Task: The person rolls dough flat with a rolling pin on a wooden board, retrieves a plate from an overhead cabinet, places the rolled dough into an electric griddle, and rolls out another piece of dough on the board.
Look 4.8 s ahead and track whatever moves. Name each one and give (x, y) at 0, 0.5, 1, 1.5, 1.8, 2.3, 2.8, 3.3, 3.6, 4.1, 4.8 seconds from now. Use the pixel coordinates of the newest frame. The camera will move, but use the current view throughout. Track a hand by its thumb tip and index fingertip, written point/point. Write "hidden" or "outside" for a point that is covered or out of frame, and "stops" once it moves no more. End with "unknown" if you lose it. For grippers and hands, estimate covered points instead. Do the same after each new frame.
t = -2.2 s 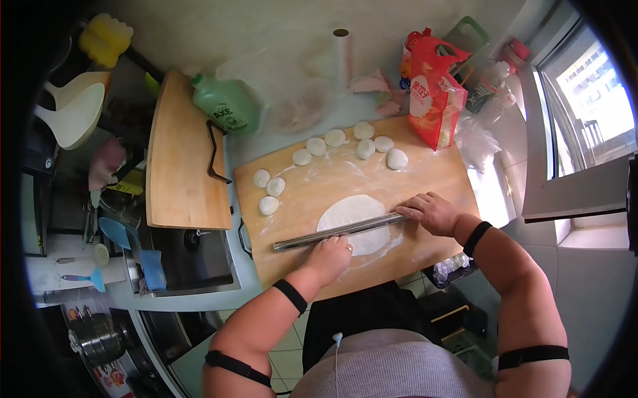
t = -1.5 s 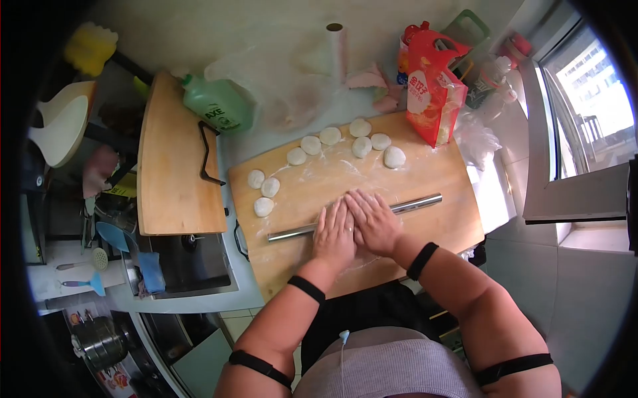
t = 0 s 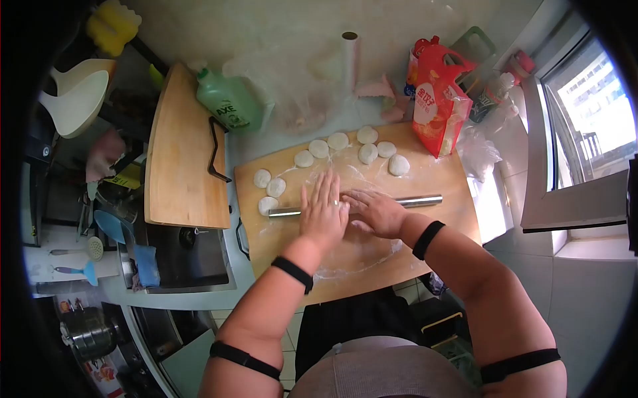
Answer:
steel rolling pin: (355, 206) (390, 196) (345, 235) (383, 225) (378, 221) (381, 235) (379, 245) (380, 248) (372, 202) (348, 237) (369, 224)
flattened dough sheet: (349, 206) (390, 196) (367, 222) (367, 222) (369, 210) (369, 216) (368, 219) (367, 221) (360, 200) (363, 220) (356, 223)
left hand: (348, 209)/(336, 180) (362, 232)/(353, 208) (324, 246)/(349, 246) (357, 248)/(358, 253) (339, 216)/(349, 216) (379, 262)/(373, 234) (381, 277)/(375, 247) (378, 283)/(376, 254) (356, 217)/(351, 191) (317, 257)/(344, 255) (355, 252)/(356, 256)
right hand: (354, 222)/(347, 193) (406, 216)/(400, 196) (362, 296)/(364, 263) (435, 233)/(420, 222) (430, 214)/(411, 203) (374, 262)/(374, 225) (380, 281)/(379, 242) (385, 283)/(380, 249) (379, 212)/(365, 195) (359, 280)/(349, 260) (420, 238)/(404, 223)

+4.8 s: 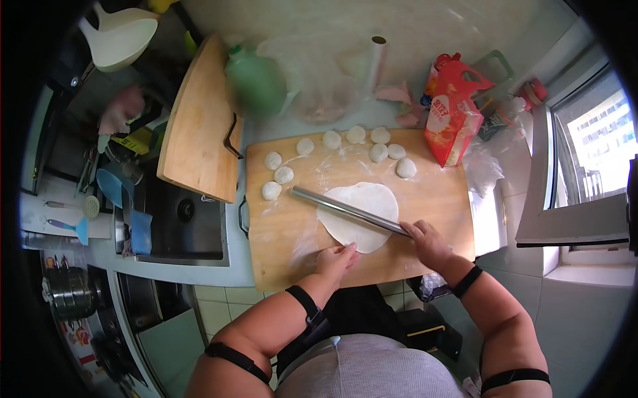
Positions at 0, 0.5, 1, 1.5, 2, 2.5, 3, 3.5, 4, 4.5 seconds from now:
steel rolling pin: (371, 219) (371, 214) (368, 219) (366, 219) (368, 223) (386, 207) (335, 241) (332, 242) (366, 226) (371, 225)
flattened dough sheet: (359, 216) (369, 203) (358, 207) (355, 210) (357, 212) (383, 203) (365, 223) (362, 223) (361, 223) (362, 211)
left hand: (354, 243)/(354, 248) (348, 193)/(347, 187) (368, 230)/(366, 203) (368, 220)/(365, 193) (366, 225)/(362, 193) (335, 223)/(349, 229) (313, 242)/(348, 249) (343, 251)/(350, 251) (348, 253)/(354, 254) (367, 234)/(363, 208)
right hand: (417, 239)/(404, 222) (396, 210)/(391, 188) (362, 228)/(370, 193) (364, 218)/(370, 186) (369, 226)/(373, 193) (392, 233)/(387, 214) (354, 293)/(354, 259) (374, 288)/(363, 259) (411, 231)/(398, 222) (368, 237)/(366, 207)

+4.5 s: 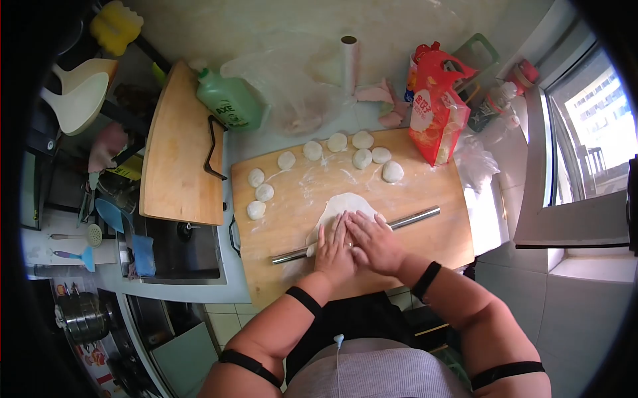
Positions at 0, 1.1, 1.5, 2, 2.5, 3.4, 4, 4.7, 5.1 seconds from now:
steel rolling pin: (357, 237) (360, 248) (352, 212) (355, 233) (328, 260) (369, 243) (369, 253) (368, 245) (379, 213)
flattened dough sheet: (348, 222) (345, 228) (342, 209) (370, 219) (357, 232) (358, 220) (359, 222) (357, 221) (362, 206)
left hand: (354, 246)/(348, 220) (358, 262)/(352, 231) (340, 225)/(329, 192) (319, 251)/(342, 253) (312, 256)/(342, 255) (365, 254)/(361, 225) (366, 271)/(364, 239) (364, 243)/(355, 209) (349, 221)/(341, 197)
right hand: (355, 250)/(350, 219) (358, 264)/(357, 227) (356, 227)/(350, 201) (364, 277)/(358, 251) (360, 305)/(353, 279) (358, 264)/(361, 230) (361, 280)/(367, 243) (366, 251)/(370, 216) (388, 221)/(379, 200)

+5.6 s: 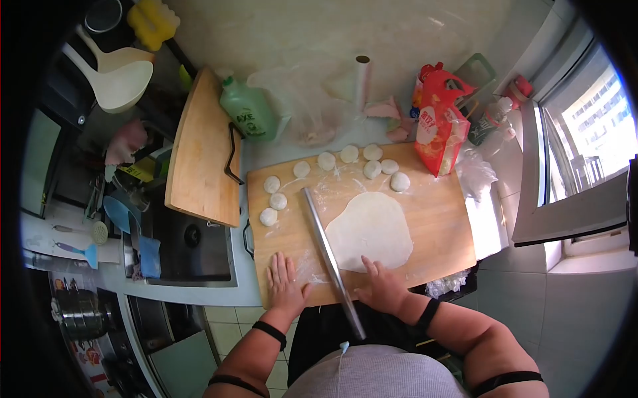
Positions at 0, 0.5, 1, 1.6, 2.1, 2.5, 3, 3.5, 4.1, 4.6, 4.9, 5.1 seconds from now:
steel rolling pin: (331, 259) (328, 255) (368, 242) (374, 238) (374, 239) (372, 228) (369, 219) (371, 205) (343, 251) (369, 243) (372, 244) (379, 242)
flattened dough sheet: (370, 233) (370, 233) (368, 233) (370, 232) (370, 222) (367, 217) (364, 213) (362, 202) (367, 237) (366, 239) (367, 230) (368, 224)
left hand: (309, 283)/(289, 258) (325, 268)/(316, 248) (346, 274)/(345, 273) (344, 265)/(343, 262) (369, 262)/(370, 236) (367, 231)/(362, 203) (365, 216)/(356, 186) (373, 232)/(364, 201) (324, 258)/(355, 259) (360, 269)/(361, 269) (368, 252)/(376, 254) (354, 213)/(364, 211)
right hand: (357, 291)/(365, 258) (334, 303)/(343, 264) (406, 264)/(396, 246) (420, 242)/(408, 230) (380, 252)/(376, 229) (372, 229)/(373, 201) (371, 220)/(372, 190) (390, 220)/(378, 201) (360, 304)/(363, 273) (420, 259)/(407, 245) (431, 240)/(417, 226) (407, 238)/(400, 218)

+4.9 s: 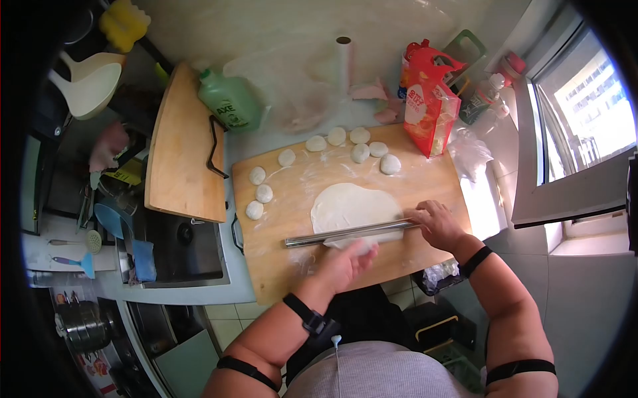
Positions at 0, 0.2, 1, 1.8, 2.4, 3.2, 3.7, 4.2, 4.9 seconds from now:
steel rolling pin: (364, 231) (371, 228) (374, 242) (367, 208) (342, 249) (336, 251) (367, 229) (373, 244) (365, 220)
left hand: (359, 240)/(368, 241) (342, 200)/(353, 197) (375, 277)/(367, 245) (355, 220)/(348, 188) (316, 252)/(351, 253) (342, 260)/(346, 261) (338, 217)/(355, 217) (382, 283)/(374, 251) (361, 220)/(353, 192)
right hand: (425, 224)/(410, 210) (401, 223)/(392, 202) (371, 279)/(374, 242) (366, 216)/(362, 190) (355, 282)/(347, 256) (391, 274)/(371, 258) (409, 217)/(395, 205) (378, 283)/(374, 245) (358, 219)/(360, 185)

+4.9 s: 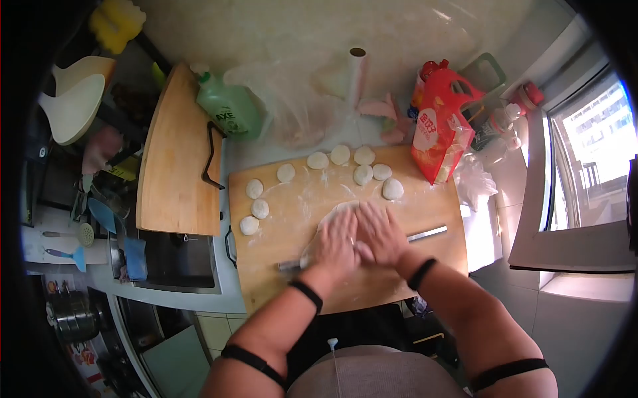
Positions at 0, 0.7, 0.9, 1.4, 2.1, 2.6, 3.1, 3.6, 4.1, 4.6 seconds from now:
steel rolling pin: (363, 250) (363, 230) (375, 229) (326, 258) (314, 271) (295, 279) (418, 200) (421, 214) stops
flattened dough sheet: (349, 235) (349, 224) (364, 217) (356, 235) (350, 238) (345, 238) (339, 241) (333, 246) stops
left hand: (358, 246)/(352, 217) (353, 250)/(352, 220) (354, 246)/(342, 217) (301, 271)/(335, 272) (323, 277)/(329, 275) (313, 258)/(318, 255) (318, 266)/(313, 260) (303, 299)/(297, 280) (225, 328)/(229, 321) (158, 332)/(157, 325)
right hand: (356, 245)/(361, 210) (371, 243)/(361, 221) (382, 245)/(377, 223) (332, 308)/(336, 272) (334, 311)/(329, 278) (348, 322)/(328, 299) (429, 256)/(432, 230) (346, 289)/(336, 271) (308, 307)/(298, 294) (188, 312)/(184, 308)

